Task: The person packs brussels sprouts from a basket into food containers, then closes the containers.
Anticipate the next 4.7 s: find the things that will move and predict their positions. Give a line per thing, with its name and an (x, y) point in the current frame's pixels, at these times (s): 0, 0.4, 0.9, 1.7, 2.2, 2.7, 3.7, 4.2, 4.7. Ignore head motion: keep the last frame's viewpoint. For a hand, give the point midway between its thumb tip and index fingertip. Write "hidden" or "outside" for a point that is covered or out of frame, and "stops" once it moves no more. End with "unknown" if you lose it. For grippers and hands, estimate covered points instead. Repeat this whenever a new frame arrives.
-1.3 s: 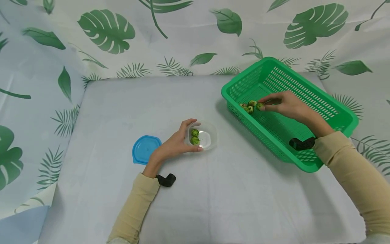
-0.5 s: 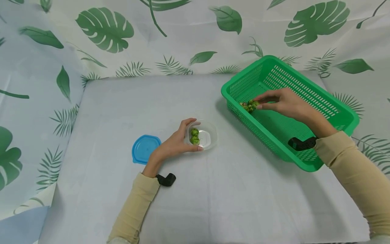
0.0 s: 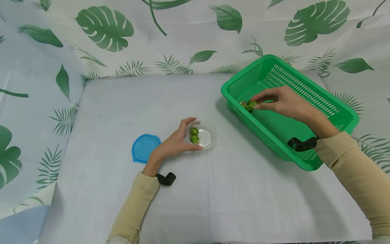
green brussels sprout: (254, 104) (250, 105) (247, 105) (235, 109) (229, 113) (222, 118) (213, 125) (211, 127) (207, 129)
right hand: (260, 105) (257, 106) (252, 106) (241, 110) (235, 114) (229, 119) (219, 126) (217, 128) (214, 132)

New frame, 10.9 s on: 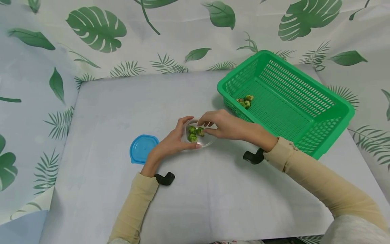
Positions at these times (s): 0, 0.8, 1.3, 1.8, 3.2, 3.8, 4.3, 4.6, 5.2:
right hand: (208, 130) (221, 120) (234, 107) (243, 103) (250, 104) (249, 105) (250, 104) (250, 103) (251, 98)

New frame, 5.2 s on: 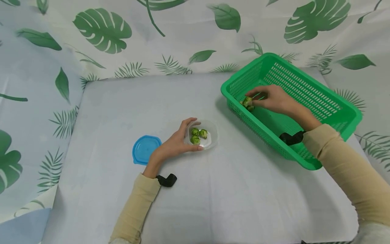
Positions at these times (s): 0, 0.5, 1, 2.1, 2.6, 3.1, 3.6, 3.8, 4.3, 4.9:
green brussels sprout: (248, 101) (249, 100) (250, 99) (250, 98) (247, 99) (240, 102) (235, 106) (232, 109) (227, 112) (219, 119)
right hand: (255, 100) (256, 99) (255, 98) (256, 99) (254, 101) (247, 103) (240, 108) (238, 110) (233, 114) (226, 120)

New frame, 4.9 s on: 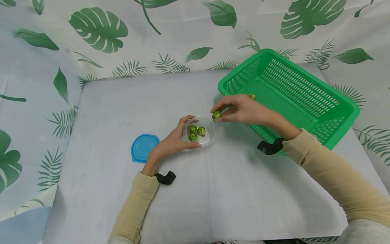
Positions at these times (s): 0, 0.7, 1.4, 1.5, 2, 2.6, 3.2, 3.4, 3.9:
green brussels sprout: (216, 116) (210, 123) (202, 131) (202, 132) (200, 135) stops
right hand: (223, 117) (216, 124) (209, 133) (208, 134) stops

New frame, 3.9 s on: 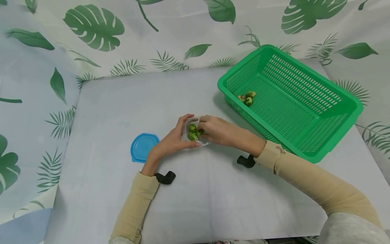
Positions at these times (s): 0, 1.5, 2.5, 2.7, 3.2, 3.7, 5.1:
right hand: (207, 135) (206, 135) (213, 130) (217, 126) (230, 120) (242, 110) (253, 98)

